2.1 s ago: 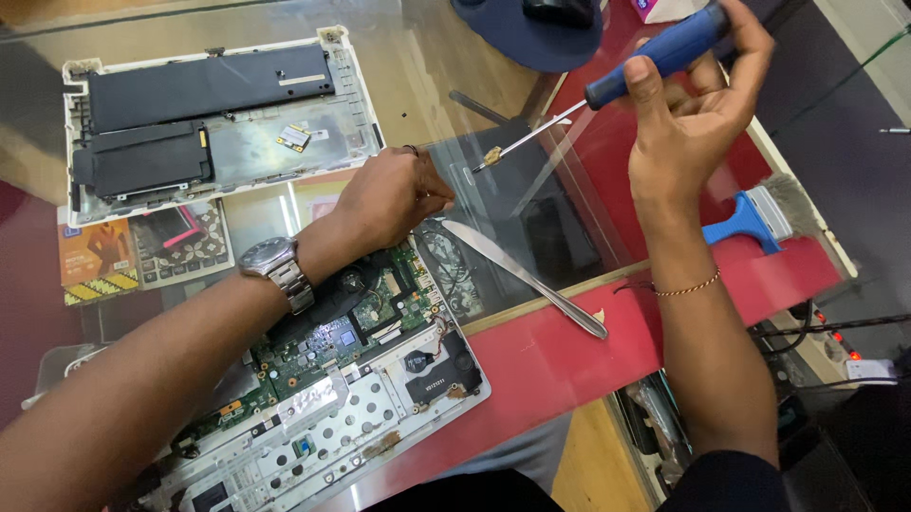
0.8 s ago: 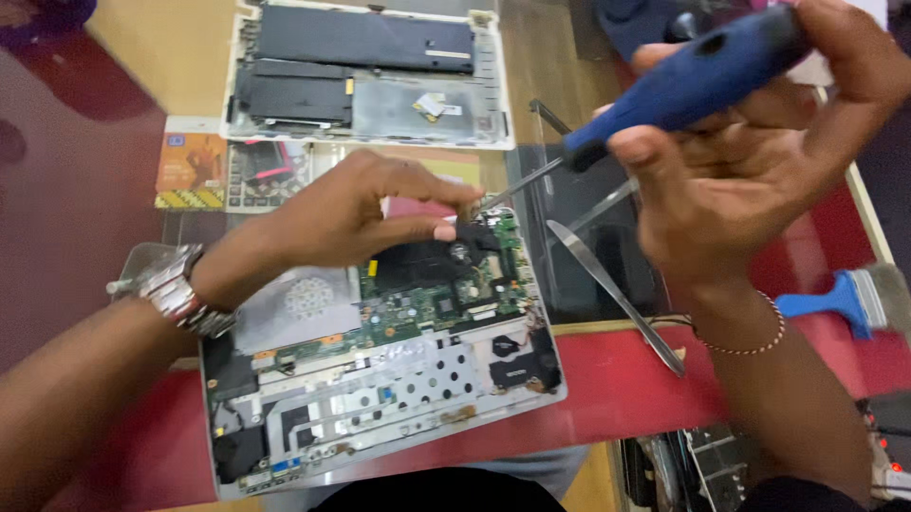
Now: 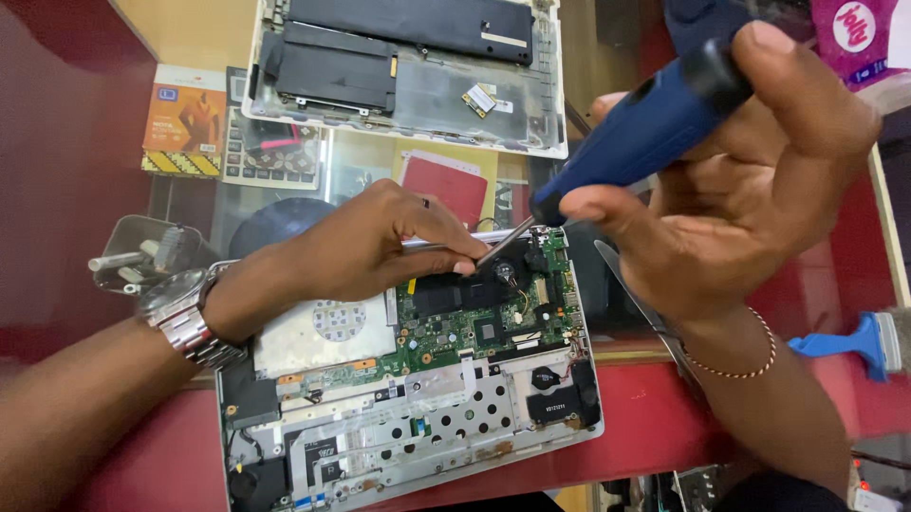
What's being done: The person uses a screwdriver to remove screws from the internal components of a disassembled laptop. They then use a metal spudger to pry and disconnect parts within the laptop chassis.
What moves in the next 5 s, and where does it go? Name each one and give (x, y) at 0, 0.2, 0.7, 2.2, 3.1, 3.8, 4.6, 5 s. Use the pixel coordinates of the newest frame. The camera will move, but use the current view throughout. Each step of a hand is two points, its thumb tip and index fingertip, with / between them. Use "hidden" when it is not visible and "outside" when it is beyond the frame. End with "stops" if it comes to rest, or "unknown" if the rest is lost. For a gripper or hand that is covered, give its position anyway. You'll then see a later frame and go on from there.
blue-handled screwdriver: (619, 151) (600, 161) (595, 164) (565, 226) (581, 271) (603, 271) (587, 218) (582, 226)
left hand: (467, 270)/(494, 255) (464, 269)/(494, 258) (464, 273)/(490, 262) (512, 290)/(498, 269) (524, 296)/(516, 273) (523, 294)/(522, 289) (530, 285)/(492, 270) (526, 286)/(518, 273)
right hand: (570, 208)/(755, 61) (552, 217)/(741, 77) (551, 219)/(728, 78) (497, 268)/(634, 168) (605, 291)/(656, 192) (518, 317)/(665, 133) (521, 240)/(656, 117) (514, 253)/(643, 155)

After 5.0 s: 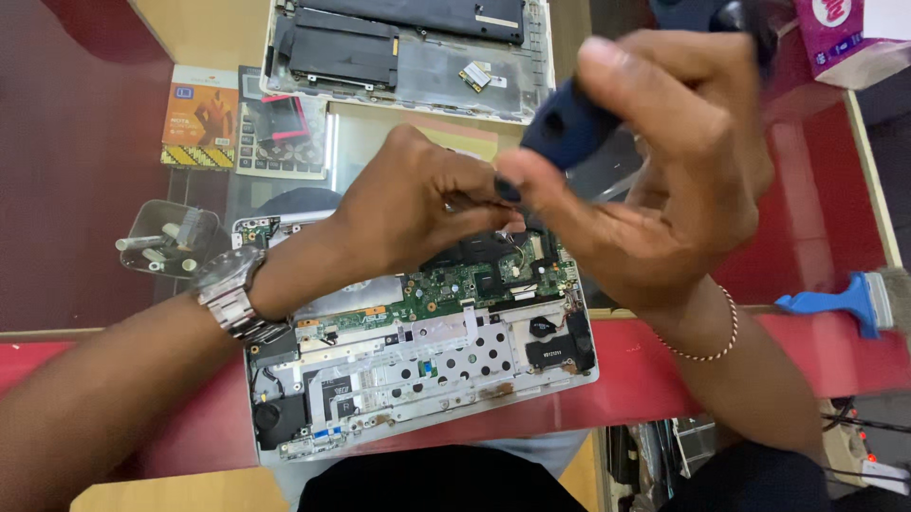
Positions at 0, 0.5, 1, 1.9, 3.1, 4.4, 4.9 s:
blue-handled screwdriver: (559, 135) (559, 131) (590, 127) (678, 96) (581, 130) (573, 134) (566, 119)
left hand: (522, 231)/(514, 219) (500, 217)/(500, 210) (503, 233)/(489, 198) (452, 227)/(462, 212) (476, 243)/(499, 227) (504, 212)/(509, 197) (501, 224)/(509, 214)
right hand: (506, 169)/(603, 66) (534, 168)/(603, 27) (536, 131)/(662, 15) (605, 104)/outside (525, 151)/(647, 25) (524, 167)/(590, 38) (547, 138)/(614, 6)

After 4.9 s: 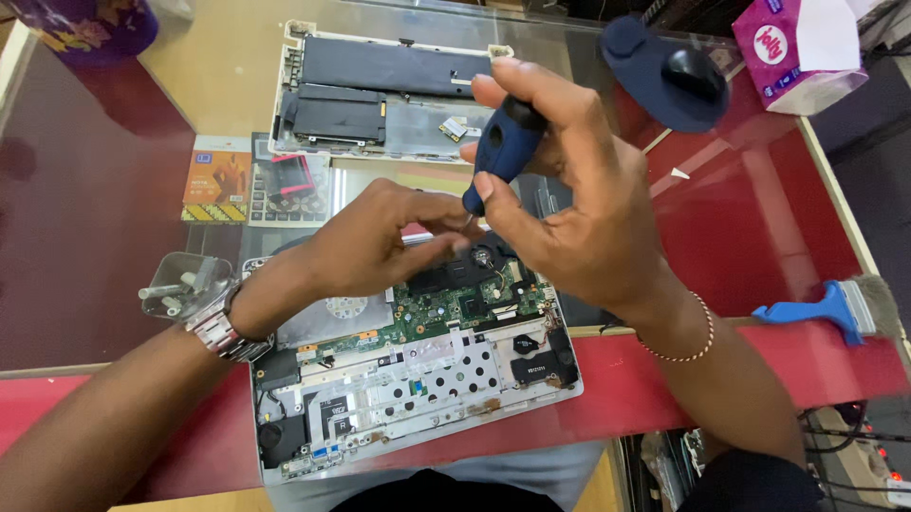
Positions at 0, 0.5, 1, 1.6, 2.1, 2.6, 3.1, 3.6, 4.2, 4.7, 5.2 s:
blue-handled screwdriver: (497, 155) (646, 108) (864, 132) (881, 147) (824, 147) (558, 156) (574, 157) (570, 160) (568, 156) (574, 165) (577, 160)
left hand: (470, 246)/(477, 238) (473, 241)/(481, 236) (542, 215)/(531, 216) (650, 255)/(655, 255) (527, 218)/(527, 206) (390, 284)/(412, 260) (402, 274)/(382, 283) (400, 283)/(389, 280) (386, 285)/(394, 271) (399, 265)/(397, 259) (377, 280)/(385, 281)
right hand: (488, 170)/(515, 74) (644, 97)/outside outside outside (889, 138)/outside (553, 175)/(661, 87) (584, 160)/(678, 77) (574, 164)/(668, 81) (563, 156)/(656, 83) (576, 153)/(666, 76) (579, 153)/(667, 76)

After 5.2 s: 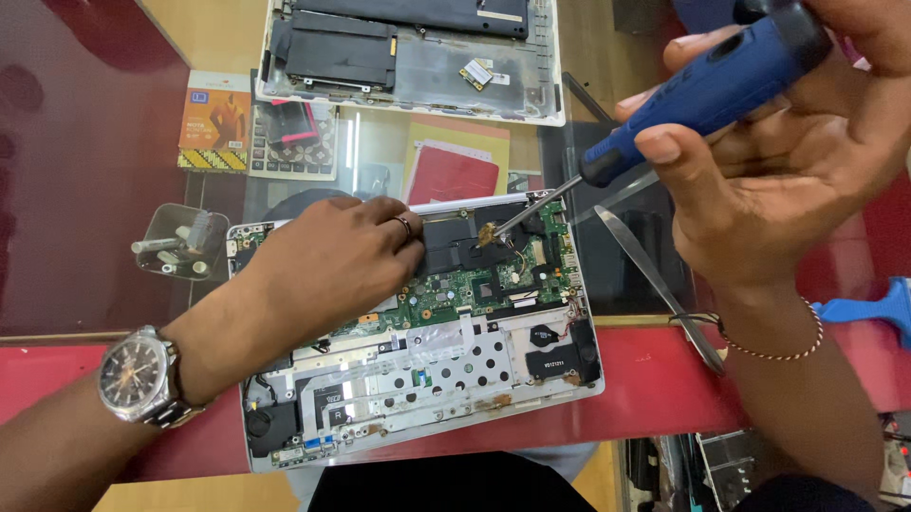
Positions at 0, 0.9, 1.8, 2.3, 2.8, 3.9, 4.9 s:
blue-handled screwdriver: (648, 125) (649, 117) (640, 121) (642, 119) (637, 119) (640, 115) (578, 139)
left hand: (383, 252)/(391, 253) (389, 259)/(404, 246) (380, 256)/(405, 248) (390, 253)/(399, 252) (396, 252)/(400, 249) (393, 254)/(401, 251) (403, 243)/(401, 243)
right hand: (650, 114)/(816, 1) (647, 109)/(840, 14) (638, 116)/(819, 15) (638, 112)/(816, 19) (636, 113)/(817, 17) (634, 110)/(823, 19) (568, 137)/(700, 56)

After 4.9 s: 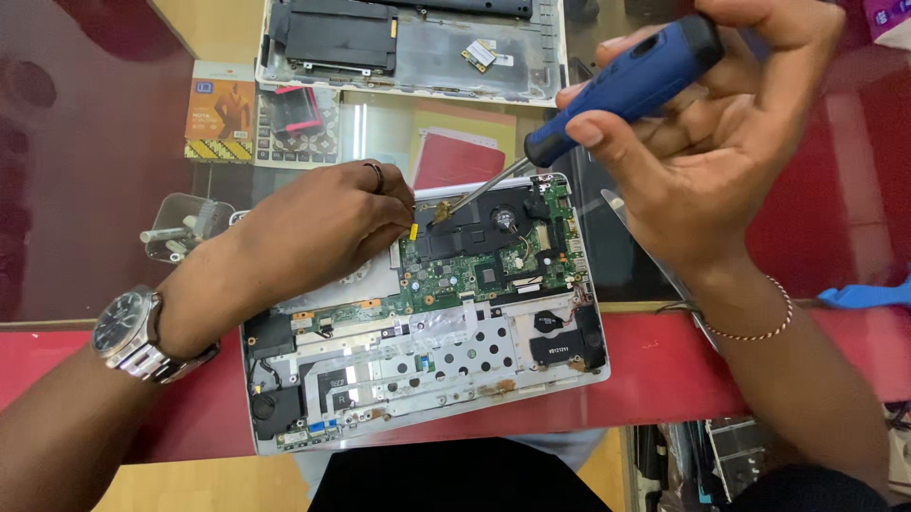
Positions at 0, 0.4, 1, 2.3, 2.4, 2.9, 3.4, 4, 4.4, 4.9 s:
blue-handled screwdriver: (584, 115) (563, 124) (582, 125) (826, 245) (822, 245) (812, 247) (810, 247) (810, 245) stops
left hand: (408, 229)/(405, 229) (404, 226)/(401, 237) (402, 229)/(410, 223) (411, 227)/(413, 236) (408, 223)/(410, 239) (409, 225)/(411, 236) (405, 227)/(392, 237) (416, 207)/(397, 207) (408, 226)/(399, 234) (407, 197)/(405, 196)
right hand: (574, 114)/(713, 22) (559, 127)/(696, 37) (603, 106)/(728, 42) (873, 179)/outside (872, 177)/outside (855, 182)/(909, 148) (850, 182)/(905, 151) (847, 185)/(895, 151) (844, 185)/(889, 152) (841, 185)/(886, 153)

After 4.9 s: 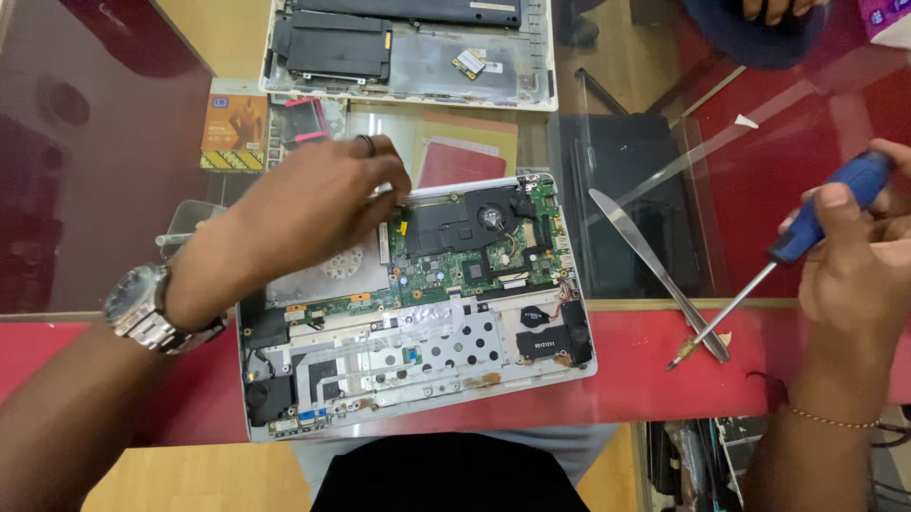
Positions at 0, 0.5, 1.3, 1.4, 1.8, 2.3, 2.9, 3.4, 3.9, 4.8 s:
blue-handled screwdriver: (796, 240) (832, 238) (677, 233) stops
metal butter knife (spudger): (660, 272) (660, 272) (660, 272) (660, 272) (666, 269) (676, 284) (692, 270) (539, 218) (542, 184) (538, 182)
left hand: (398, 194)/(398, 194) (392, 261)/(412, 223) (390, 229)/(407, 202) (391, 230)/(404, 213) (401, 226)/(399, 230) (399, 216)/(401, 203) (277, 203)/(279, 117) (390, 234)/(414, 214) (389, 247)/(410, 228) (386, 246)/(407, 230)
right hand: (832, 180)/(878, 148) (817, 180)/(865, 125) (653, 249)/(669, 190) (657, 249)/(673, 196) (659, 277)/(681, 267) (667, 287)/(680, 280) (681, 298)/(669, 253) (502, 244)/(451, 209) (478, 215)/(438, 210) (441, 223)/(424, 213)

